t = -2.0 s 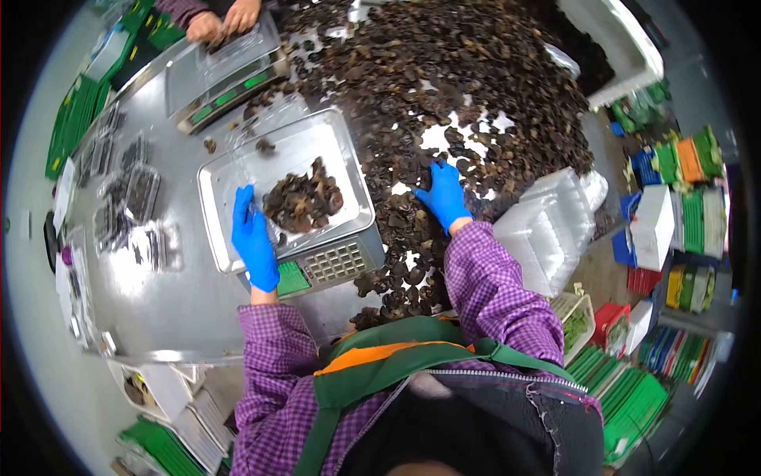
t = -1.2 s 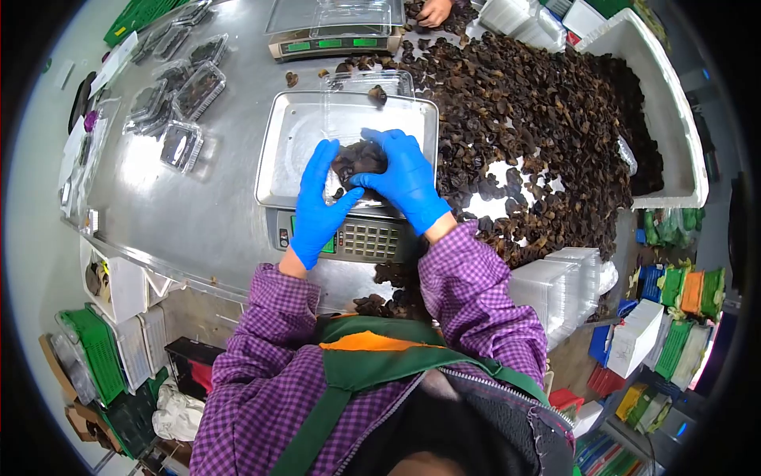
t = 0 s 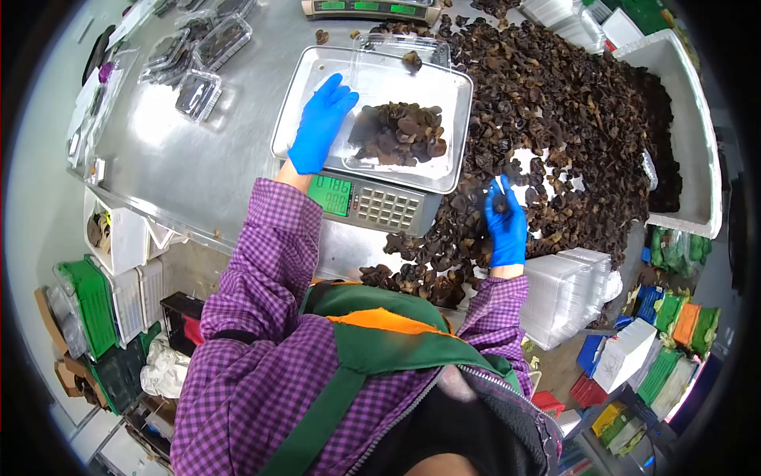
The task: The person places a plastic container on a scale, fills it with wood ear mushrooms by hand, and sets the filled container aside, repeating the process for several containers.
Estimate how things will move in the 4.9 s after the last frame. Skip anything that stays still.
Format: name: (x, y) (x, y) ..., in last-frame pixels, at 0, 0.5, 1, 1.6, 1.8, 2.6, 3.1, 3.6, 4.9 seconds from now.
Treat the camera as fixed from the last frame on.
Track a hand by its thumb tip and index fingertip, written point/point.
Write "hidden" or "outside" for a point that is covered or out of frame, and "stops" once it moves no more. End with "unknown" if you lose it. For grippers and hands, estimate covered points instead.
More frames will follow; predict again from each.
clear plastic clamshell container: (398, 123) (400, 117) (399, 133) (398, 128) (398, 128) (399, 121) (213, 50) (197, 47) (197, 47)
clear plastic clamshell container: hidden hidden hidden hidden hidden (604, 239) (486, 155) (405, 105) (405, 105)
left hand: (350, 95)/(341, 78) (333, 42)/(352, 37) (345, 154)/(341, 116) (317, 141)/(313, 114) (305, 124)/(305, 102) (381, 100)/(365, 85) (198, 71)/(204, 59) (350, 90)/(337, 62) (378, 142)/(359, 100)
right hand: (511, 191)/(503, 178) (494, 172)/(486, 162) (443, 166)/(439, 162) (558, 253)/(570, 234) (556, 305)/(564, 290) (569, 299)/(582, 291) (472, 216)/(476, 183) (567, 144)/(581, 125) (532, 157)/(544, 135)

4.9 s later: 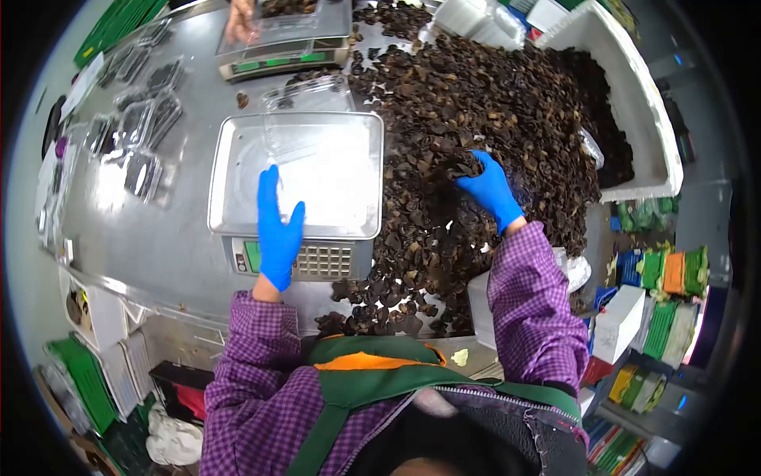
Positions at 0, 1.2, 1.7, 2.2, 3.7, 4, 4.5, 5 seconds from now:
clear plastic clamshell container: (309, 161) (309, 161) (309, 161) (309, 161) (309, 161) (309, 161) (309, 161) (287, 162)
handful of wood ear mushrooms: (461, 165) (313, 177) (313, 177) (313, 177) (313, 177) (313, 177) (313, 177) (279, 171)
left hand: (297, 205)/(271, 170) (241, 202)/(236, 183) (215, 197)/(211, 179) (249, 173)/(246, 155) (255, 212)/(247, 184) (245, 207)/(244, 183) (277, 171)/(268, 154) (233, 162)/(236, 150)
right hand: (456, 178)/(466, 152) (416, 156)/(407, 140) (442, 218)/(434, 207) (395, 154)/(380, 141) (439, 229)/(442, 205) (496, 292)/(510, 269) (510, 323)/(518, 318) (368, 249)/(358, 222)

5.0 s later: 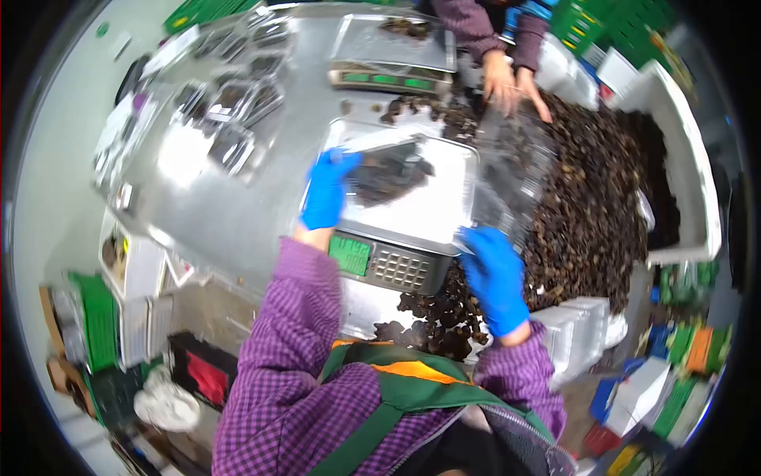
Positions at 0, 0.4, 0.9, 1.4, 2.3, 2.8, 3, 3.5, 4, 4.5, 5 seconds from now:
clear plastic clamshell container: (386, 173) (251, 97) (229, 101) stops
clear plastic clamshell container: (511, 178) (409, 175) (419, 181) stops
handful of wood ear mushrooms: hidden hidden hidden (536, 204) (414, 193) stops
left hand: (346, 157)/(349, 148) (264, 111)/(263, 103) (366, 161)/(353, 131) (388, 191)/(375, 159) (374, 198)/(374, 167) (315, 194)/(312, 174) (319, 192)/(318, 175) (388, 207)/(386, 184) (374, 185)/(370, 177) (417, 196)/(428, 165) (370, 156)/(366, 146)
right hand: (464, 257)/(464, 231) (496, 236)/(503, 206) (601, 229)/(625, 238) (542, 215)/(551, 200) (427, 194)/(427, 165) (501, 252)/(512, 233) (503, 257)/(510, 246) (471, 204)/(474, 175) (485, 185)/(484, 174) (439, 195)/(431, 178) (516, 240)/(519, 226)

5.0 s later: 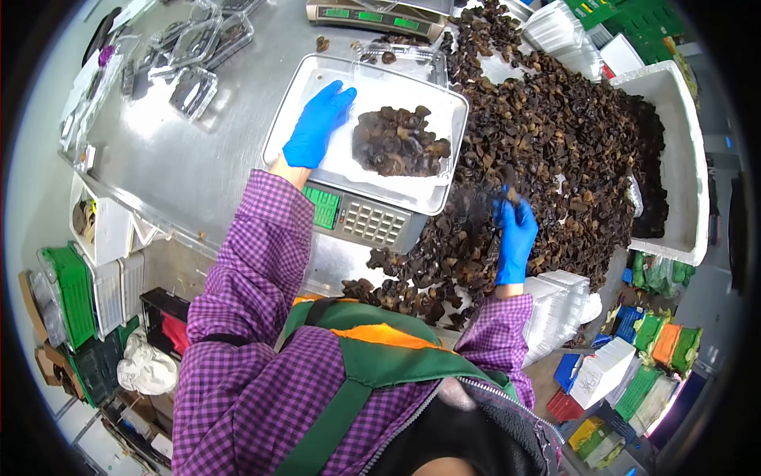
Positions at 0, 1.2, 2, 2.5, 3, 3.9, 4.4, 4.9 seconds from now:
clear plastic clamshell container: (400, 129) (406, 139) (399, 143) (399, 143) (209, 29) stops
clear plastic clamshell container: hidden hidden hidden (605, 253) (409, 109) (409, 131) stops
handful of wood ear mushrooms: (398, 142) (405, 133) (399, 138) (394, 147) (207, 23) hidden hidden hidden
handful of wood ear mushrooms: hidden hidden hidden hidden hidden (515, 176) (510, 176) (424, 125)
left hand: (344, 96)/(341, 85) (347, 161)/(344, 128) (326, 133)/(328, 111) (372, 129)/(370, 117) (194, 65)/(193, 56) (360, 119)/(355, 89) (352, 140)/(354, 105) (371, 147)/(372, 115)
right hand: (503, 204)/(507, 190) (455, 185)/(455, 171) (517, 322)/(527, 315) (554, 301)/(563, 295) (397, 203)/(398, 165) (499, 183)/(524, 166) (506, 189)/(527, 171) (405, 147)/(425, 112)

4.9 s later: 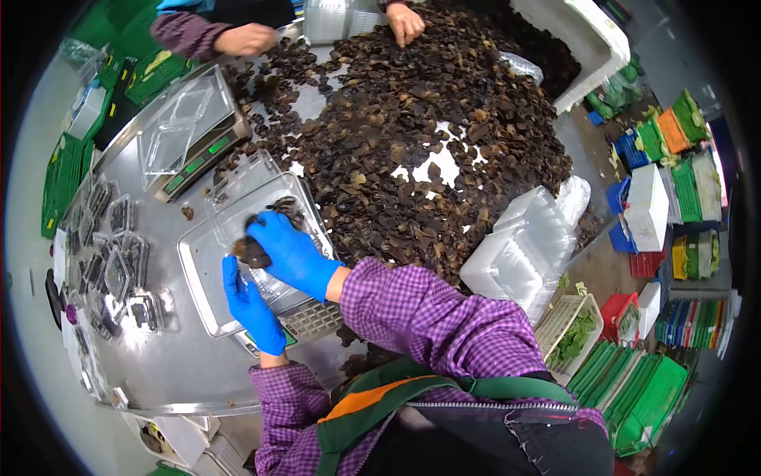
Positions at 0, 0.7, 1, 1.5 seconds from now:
handful of wood ear mushrooms: (262, 238) (276, 257) stops
left hand: (251, 282)/(232, 261) (225, 308)/(212, 291) (213, 323)/(202, 309) (248, 312)/(229, 293)
right hand: (264, 266)/(252, 231) (388, 218)/(387, 194) (391, 215)/(390, 203) (394, 207)/(399, 192)

